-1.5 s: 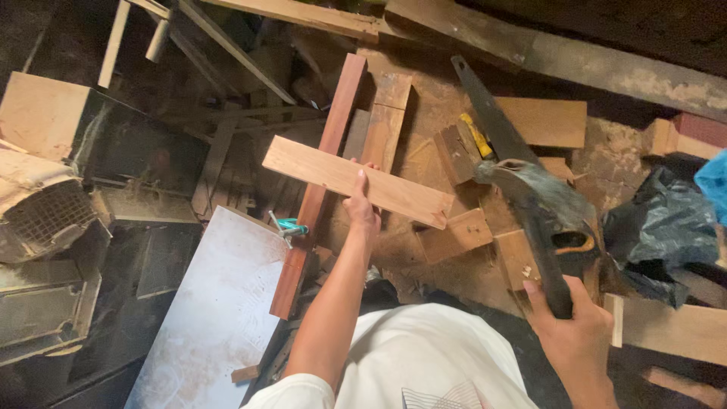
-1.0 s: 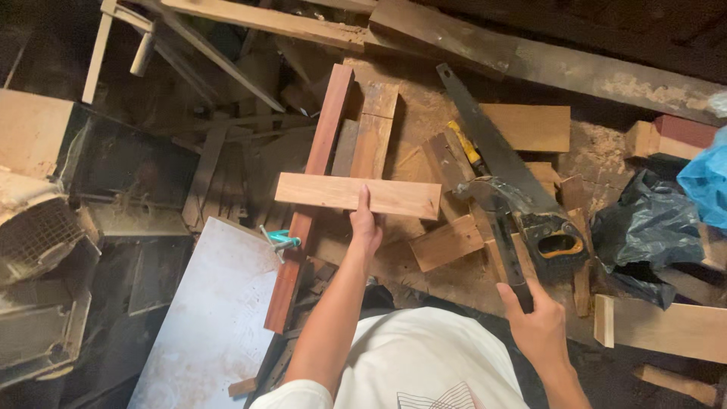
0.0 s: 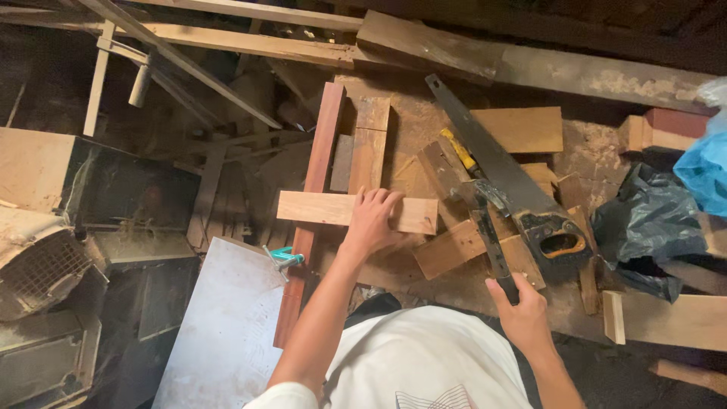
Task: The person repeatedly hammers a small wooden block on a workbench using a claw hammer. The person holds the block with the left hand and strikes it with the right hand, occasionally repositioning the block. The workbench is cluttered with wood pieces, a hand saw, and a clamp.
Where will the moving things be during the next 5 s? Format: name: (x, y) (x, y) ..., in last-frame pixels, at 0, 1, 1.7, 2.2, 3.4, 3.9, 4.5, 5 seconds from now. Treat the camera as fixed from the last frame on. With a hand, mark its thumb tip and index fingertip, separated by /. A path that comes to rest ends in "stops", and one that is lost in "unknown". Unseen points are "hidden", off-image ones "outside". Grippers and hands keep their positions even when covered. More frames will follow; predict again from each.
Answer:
claw hammer with black handle: (490, 235) (527, 249) (522, 259) (515, 252) (525, 253) (529, 250) (540, 267) (544, 268)
light wooden plank with nailed block: (357, 211) (380, 211) stops
left hand: (410, 237)/(401, 194) (445, 226)/(435, 185) (447, 226)/(437, 188) stops
right hand: (490, 283)/(501, 286) (527, 293)/(538, 285) (514, 296)/(529, 294) (509, 289)/(528, 291) (513, 299)/(529, 297) (515, 295)/(531, 305) (519, 302)/(534, 305) (523, 302)/(537, 304)

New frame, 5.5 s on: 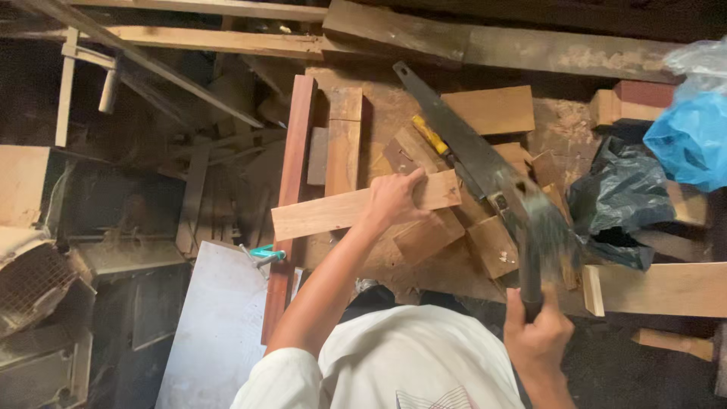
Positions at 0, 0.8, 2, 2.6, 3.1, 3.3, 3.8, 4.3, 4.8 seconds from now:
claw hammer with black handle: (530, 252) (485, 242) (520, 243) (538, 252) (537, 250) (505, 250) (493, 246) (517, 253) (525, 259)
right hand: (511, 292)/(523, 296) (487, 286)/(502, 283) (509, 285)/(525, 293) (520, 290)/(536, 287) (516, 295)/(534, 287) (493, 282)/(514, 278) (489, 278)/(509, 283) (500, 279)/(518, 275) (504, 279)/(515, 284)

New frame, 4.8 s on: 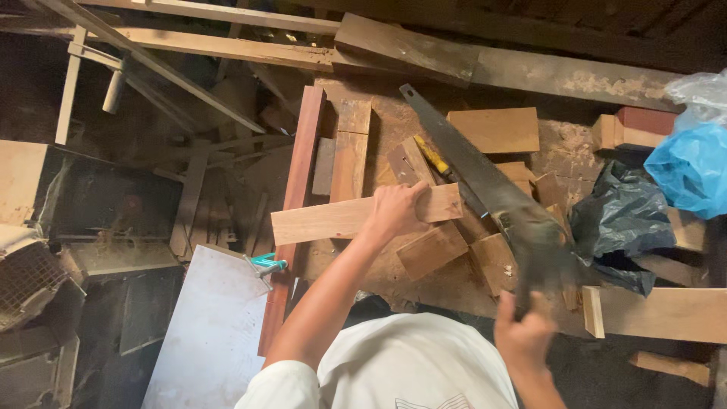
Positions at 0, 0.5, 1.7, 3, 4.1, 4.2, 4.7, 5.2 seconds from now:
claw hammer with black handle: (526, 270) (513, 240) (539, 252) (536, 222) (539, 203) (539, 205) (525, 206) (535, 213)
light wooden plank with nailed block: (367, 215) (369, 211) (366, 205) (394, 220) (398, 213) (398, 215) (399, 213) (387, 206)
left hand: (426, 225)/(423, 190) (433, 228)/(422, 187) (438, 207)/(428, 170) (454, 208)/(451, 182) (457, 202)/(461, 186) (459, 205)/(454, 180) (455, 209)/(464, 185) (448, 228)/(448, 183)
right hand: (505, 290)/(516, 295) (496, 279)/(498, 289) (517, 284)/(516, 294) (512, 254)/(514, 251) (495, 238)/(509, 231) (496, 240)/(507, 230) (495, 240)/(502, 228) (506, 238)/(510, 236)

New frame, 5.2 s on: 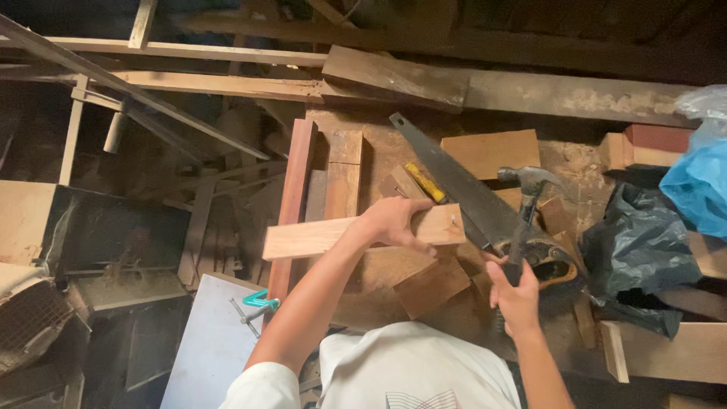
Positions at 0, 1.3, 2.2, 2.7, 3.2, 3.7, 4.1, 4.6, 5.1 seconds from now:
claw hammer with black handle: (520, 236) (481, 287) (503, 298) (492, 292) (488, 288) (487, 294) (509, 302) (497, 290) (509, 297)
left hand: (427, 255)/(428, 208) (414, 247)/(414, 211) (410, 247)/(417, 207) (412, 249)/(416, 205) (412, 250)/(419, 206) (413, 254)/(419, 207) (414, 256)/(424, 203) (416, 252)/(421, 203) (413, 256)/(415, 213)
right hand: (491, 263)/(496, 260) (468, 320)/(485, 319) (473, 332)/(486, 338) (465, 322)/(481, 330) (462, 318)/(481, 323) (462, 324)/(479, 334) (477, 335)/(493, 351) (464, 343)/(488, 341) (477, 331)/(493, 350)

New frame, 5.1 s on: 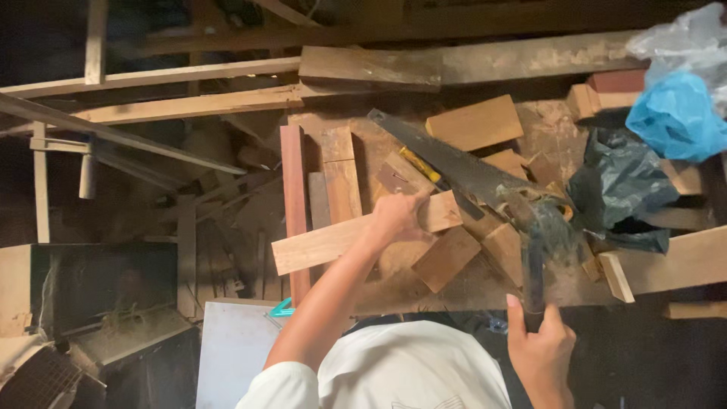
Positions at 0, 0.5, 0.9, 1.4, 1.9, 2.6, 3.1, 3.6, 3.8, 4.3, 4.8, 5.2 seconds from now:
claw hammer with black handle: (534, 264) (504, 261) (491, 256) (501, 256) (536, 255) (527, 269) (518, 265) (515, 250) (496, 253) (501, 259) (498, 268) (494, 267)
left hand: (431, 244)/(424, 202) (432, 241)/(422, 207) (431, 240)/(426, 204) (431, 240)/(424, 207) (431, 241)/(426, 205) (427, 242)/(424, 205) (425, 241)/(423, 199) (424, 240)/(426, 193) (430, 237)/(412, 197) (413, 223)/(404, 184) (406, 226)/(403, 197) (407, 231)/(405, 189)
right hand: (511, 302)/(528, 317) (501, 304)/(516, 307) (498, 294)/(508, 291) (505, 291)/(511, 300) (523, 288)/(529, 308) (515, 290)/(520, 297) (508, 290)/(519, 286) (499, 283)/(508, 297) (483, 287)/(490, 295) (484, 292)/(485, 301) (483, 297)/(487, 308) (482, 297)/(483, 303)

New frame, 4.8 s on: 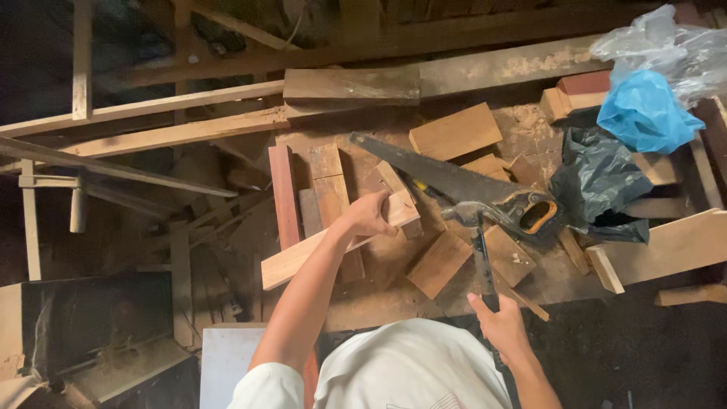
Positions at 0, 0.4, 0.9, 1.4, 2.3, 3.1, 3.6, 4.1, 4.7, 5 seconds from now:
claw hammer with black handle: (483, 267) (479, 265) (478, 260) (489, 264) (490, 264) (448, 219) (437, 215) (445, 209) (450, 248) (451, 250)
light wooden plank with nailed block: (341, 240) (341, 239) (345, 248) (348, 222) (392, 251) (342, 275) (347, 295) (349, 291) (328, 309) (325, 303)
left hand: (391, 232)/(387, 204) (393, 237)/(388, 196) (401, 258)/(394, 218) (396, 217)/(387, 181) (361, 202)/(360, 193) (328, 205)/(329, 192) (367, 232)/(379, 229) (376, 230)/(382, 230) (396, 266)/(361, 242) (387, 269)/(359, 246)
right hand: (471, 296)/(476, 307) (469, 296)/(471, 302) (471, 294)/(479, 302) (476, 299)/(482, 310) (475, 284)/(482, 297) (444, 241)/(438, 247) (424, 250)/(422, 240) (427, 246)/(428, 234) (450, 280)/(453, 282) (472, 284)/(473, 289)

